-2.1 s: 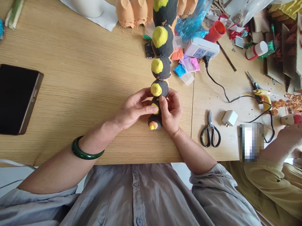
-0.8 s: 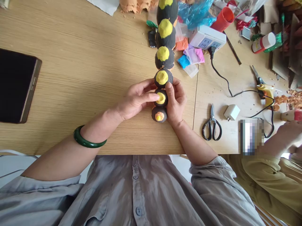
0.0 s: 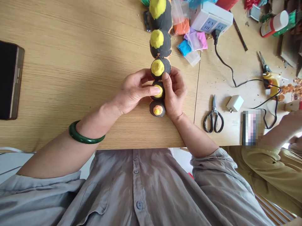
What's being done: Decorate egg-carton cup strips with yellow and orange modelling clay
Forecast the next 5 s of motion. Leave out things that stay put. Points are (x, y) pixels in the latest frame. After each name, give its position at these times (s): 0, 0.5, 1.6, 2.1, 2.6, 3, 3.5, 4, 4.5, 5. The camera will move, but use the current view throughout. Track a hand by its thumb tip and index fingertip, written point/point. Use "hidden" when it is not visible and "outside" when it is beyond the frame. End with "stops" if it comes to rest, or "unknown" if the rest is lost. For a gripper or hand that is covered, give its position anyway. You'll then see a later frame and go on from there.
black and yellow egg-carton strip: (161, 57) (163, 55) (166, 54) (168, 53) (163, 57) (167, 52) (165, 48) (159, 50) (161, 50) (163, 48)
small piece of yellow clay: (158, 112) (153, 112) (151, 110) (151, 111) (149, 112) (152, 108) (164, 109) (170, 109) (169, 109) (161, 113)
left hand: (166, 88)/(163, 76) (163, 85)/(167, 74) (167, 96)/(167, 70) (164, 88)/(169, 75) (165, 94)/(166, 76) (162, 95)/(170, 72) (161, 81)/(164, 65) (164, 81)/(160, 74) (167, 87)/(159, 76) (166, 85)/(161, 76)
right hand: (163, 71)/(159, 70) (163, 71)/(160, 69) (166, 70)/(160, 70) (164, 69)/(160, 71) (161, 73)/(159, 72) (166, 68)/(163, 71) (171, 63)/(163, 66) (167, 60)/(158, 70) (169, 65)/(161, 70) (170, 68)/(162, 68)

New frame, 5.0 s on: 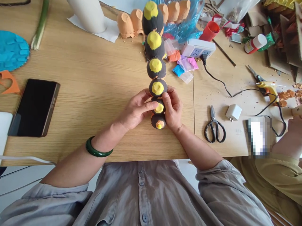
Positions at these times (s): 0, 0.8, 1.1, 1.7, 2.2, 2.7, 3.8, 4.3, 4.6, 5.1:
left hand: (161, 104)/(158, 96) (158, 105)/(159, 95) (158, 106)/(159, 95) (159, 105)/(158, 93) (159, 108)/(159, 93) (160, 110)/(158, 94) (160, 110)/(158, 94) (161, 109)/(159, 93) (157, 109)/(160, 94) (160, 111)/(159, 95)

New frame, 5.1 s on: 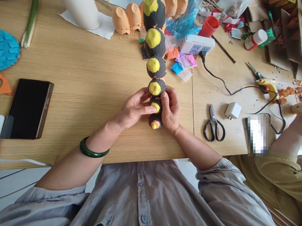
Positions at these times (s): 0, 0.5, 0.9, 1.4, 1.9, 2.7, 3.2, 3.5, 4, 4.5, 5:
small piece of yellow clay: (154, 127) (153, 126) (152, 127) (152, 127) (151, 126) (152, 126) (151, 127) (150, 128) (148, 127) (155, 125) (158, 125)
left hand: (158, 109)/(157, 92) (159, 108)/(157, 90) (156, 109)/(157, 91) (157, 108)/(157, 92) (154, 107)/(157, 92) (159, 111)/(156, 91) (154, 103)/(158, 93) (158, 107)/(157, 96) (161, 112)/(158, 91) (156, 112)/(160, 93) (160, 105)/(161, 91)
right hand: (163, 93)/(156, 89) (162, 96)/(156, 90) (161, 95)/(157, 90) (161, 97)/(156, 90) (160, 95)/(154, 90) (160, 95)/(153, 89) (160, 95)/(153, 89) (157, 96)/(151, 90) (156, 94)/(151, 90) (161, 89)/(154, 87) (162, 87)/(156, 88)

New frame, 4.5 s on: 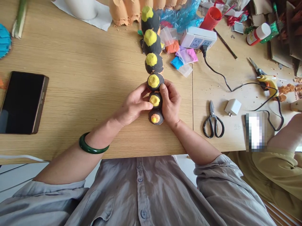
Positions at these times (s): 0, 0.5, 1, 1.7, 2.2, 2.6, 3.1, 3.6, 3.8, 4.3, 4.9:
black and yellow egg-carton strip: (154, 72) (155, 72) (155, 72) (147, 71) (141, 74) (138, 71) stops
small piece of yellow clay: (154, 120) (158, 120) (160, 119) (150, 117) (143, 110) (137, 106) (137, 106) (137, 106) (138, 107) (131, 105) (137, 100)
left hand: (156, 107)/(160, 88) (160, 99)/(161, 86) (159, 100)/(160, 88) (154, 95)/(153, 84) (147, 95)/(142, 87) (131, 76)/(125, 65) (135, 103)/(134, 97) (138, 105)/(136, 100) (141, 106)/(136, 99) (132, 105)/(127, 100) (142, 102)/(134, 96)
right hand: (161, 83)/(154, 82) (162, 81)/(156, 82) (162, 81)/(158, 85) (162, 80)/(154, 83) (152, 87)/(148, 86) (152, 86)/(148, 86) (152, 84)/(147, 87) (152, 88)/(145, 89) (152, 89)/(144, 89) (152, 89)/(144, 89) (138, 101)/(136, 100)

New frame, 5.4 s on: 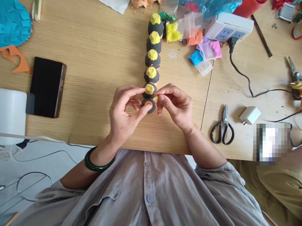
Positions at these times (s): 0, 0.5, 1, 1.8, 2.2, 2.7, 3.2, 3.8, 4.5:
black and yellow egg-carton strip: (152, 67) (152, 67) (152, 67) (152, 67) (152, 67) (152, 67) (152, 67) (152, 67) (145, 66)
small piece of yellow clay: (156, 99) (157, 93) (152, 96) (147, 104) (146, 105) (147, 106) (146, 106) (148, 107) (149, 105)
left hand: (154, 106)/(147, 90) (154, 104)/(144, 89) (151, 105)/(142, 90) (143, 105)/(142, 100) (146, 107)/(145, 103) (144, 109)/(144, 100) (145, 109)/(146, 103) (138, 108)/(136, 94) (152, 93)/(150, 94)
right hand: (154, 100)/(149, 98) (155, 100)/(151, 96) (152, 102)/(148, 97) (147, 107)/(144, 103) (147, 108)/(144, 105) (152, 106)/(141, 103) (148, 107)/(142, 100) (160, 93)/(152, 91) (160, 90)/(158, 88)

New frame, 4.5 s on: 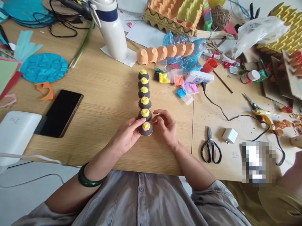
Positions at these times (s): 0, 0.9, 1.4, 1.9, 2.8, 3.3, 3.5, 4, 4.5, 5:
black and yellow egg-carton strip: (144, 98) (165, 85) (169, 86) stops
small piece of yellow clay: (146, 126) (159, 123) (160, 126) (160, 126) (160, 128) stops
left hand: (149, 117)/(147, 118) (162, 118)/(164, 110) (166, 127)/(164, 112) (163, 129)/(166, 110) (161, 132)/(168, 108) (161, 129)/(165, 110) (159, 127)/(164, 109) (160, 126)/(164, 110) (162, 127)/(163, 111) (158, 123)/(165, 112)
right hand: (155, 115)/(153, 113) (162, 108)/(159, 104) (162, 112)/(161, 105) (162, 113)/(163, 106) (164, 112)/(163, 108) (161, 114)/(162, 107) (160, 114)/(162, 108) (159, 115)/(163, 108) (159, 114)/(161, 108) (165, 114)/(164, 107)

